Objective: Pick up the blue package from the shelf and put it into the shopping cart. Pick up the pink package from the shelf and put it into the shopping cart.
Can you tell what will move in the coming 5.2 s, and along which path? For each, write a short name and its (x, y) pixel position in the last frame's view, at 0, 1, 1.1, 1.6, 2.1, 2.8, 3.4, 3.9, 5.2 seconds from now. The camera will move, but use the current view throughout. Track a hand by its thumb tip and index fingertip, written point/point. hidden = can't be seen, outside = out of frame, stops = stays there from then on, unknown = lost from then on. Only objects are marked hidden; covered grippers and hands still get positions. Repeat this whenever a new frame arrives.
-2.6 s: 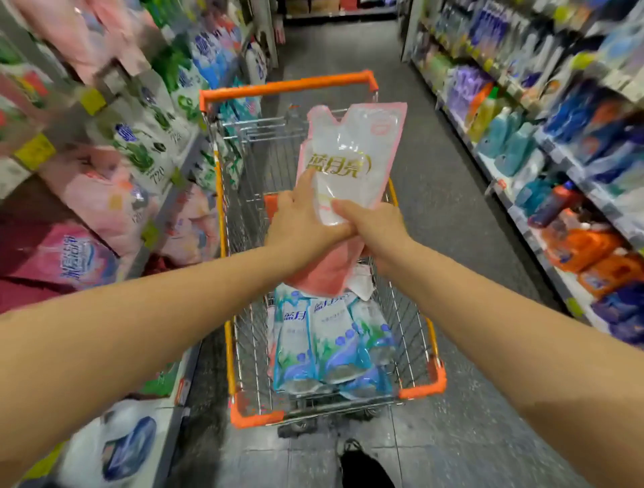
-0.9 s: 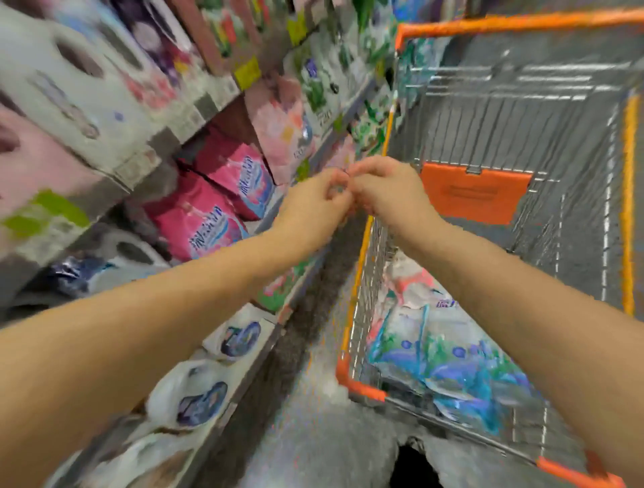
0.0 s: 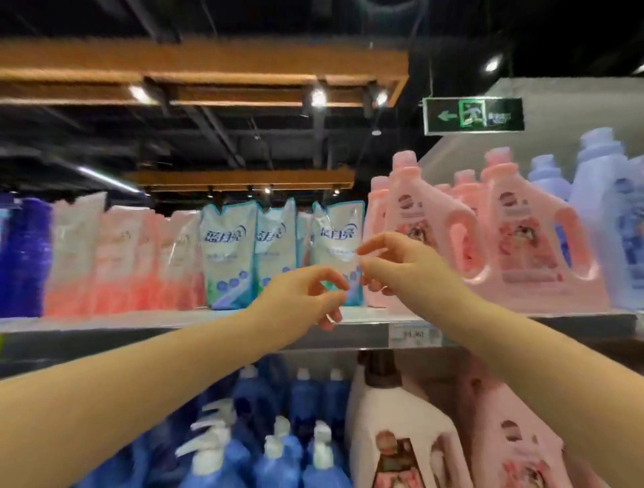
blue detergent refill pouch: (276, 247) (276, 247) (268, 253) (273, 255) (294, 248) outside hidden hidden hidden
left hand: (342, 295)/(351, 295) (269, 267)/(259, 244) (269, 267)/(260, 245) (266, 264)/(257, 249) (293, 253)/(284, 234) outside unknown
right hand: (357, 263)/(352, 257) (263, 253)/(282, 252) (265, 252)/(282, 250) (278, 248)/(287, 242) (303, 236)/(305, 228) outside unknown

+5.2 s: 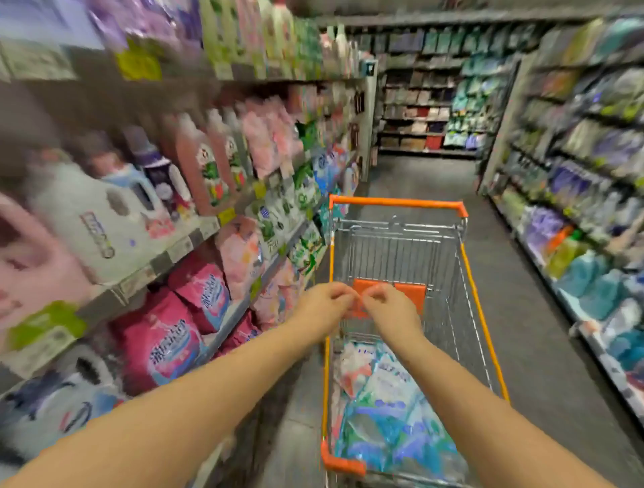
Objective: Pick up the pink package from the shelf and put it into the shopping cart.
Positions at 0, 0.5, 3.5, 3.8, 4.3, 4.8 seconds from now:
pink detergent refill pouch: hidden hidden hidden hidden outside (467, 304)

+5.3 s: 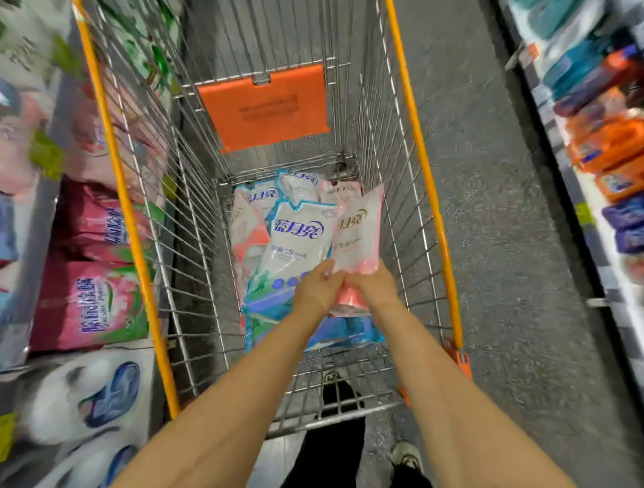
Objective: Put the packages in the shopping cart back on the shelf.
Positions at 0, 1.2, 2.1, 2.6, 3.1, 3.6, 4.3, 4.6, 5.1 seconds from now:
pink detergent refill pouch: (355, 247) (440, 455) hidden hidden hidden hidden hidden hidden hidden
left hand: (344, 270)/(334, 259) (372, 415)/(372, 366) unknown
right hand: (343, 285)/(350, 258) (331, 362)/(324, 316) unknown

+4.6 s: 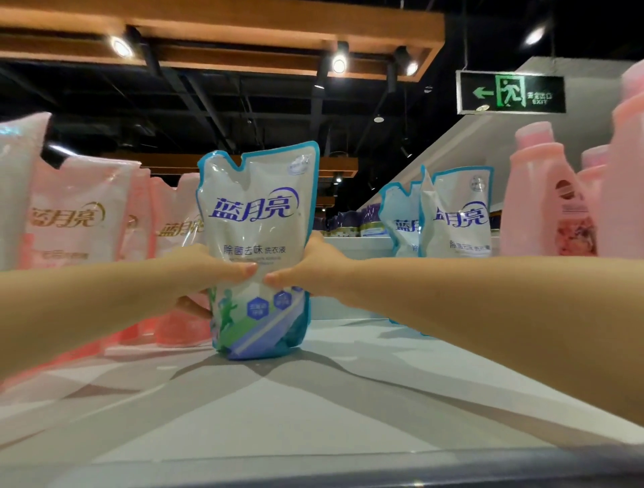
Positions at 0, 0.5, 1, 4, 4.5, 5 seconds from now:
blue detergent refill pouch: (260, 252) (229, 252) (228, 240) stops
blue detergent refill pouch: (459, 244) (459, 244) (459, 244) (362, 252) (361, 252) (375, 252)
blue detergent refill pouch: (402, 239) (402, 239) (402, 239) hidden hidden (397, 215)
left hand: (261, 271)/(246, 270) (221, 232)/(173, 232) (427, 221)/(374, 160) (359, 267)/(316, 235) (360, 266)/(320, 235) (377, 267)/(330, 236)
right hand: (261, 279)/(291, 247) (251, 267)/(281, 255) (441, 221)/(463, 234) unknown

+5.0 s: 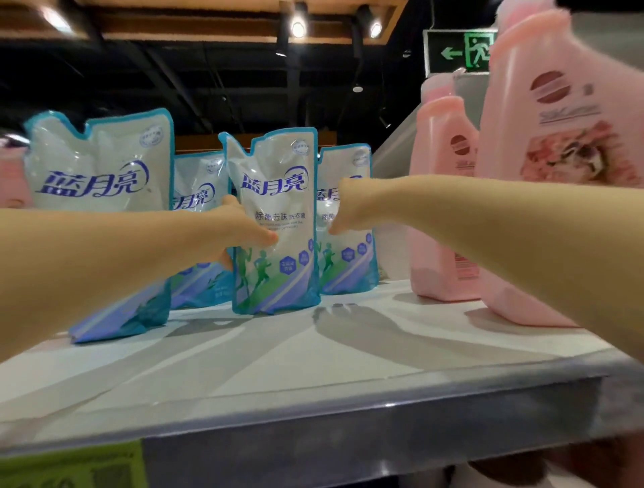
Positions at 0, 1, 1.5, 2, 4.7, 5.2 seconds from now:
blue detergent refill pouch: (275, 221) (345, 217) (355, 215) (356, 215) (347, 213) (347, 213)
blue detergent refill pouch: (200, 221) (200, 221) (200, 221) (200, 221) (267, 233) (265, 226)
left hand: (277, 236)/(235, 208) (328, 248)/(312, 206) (346, 243)/(322, 209) (337, 234)/(306, 212) (252, 252)/(241, 234) (243, 272)/(234, 238)
right hand: (331, 221)/(338, 213) (338, 232)/(357, 232) unknown

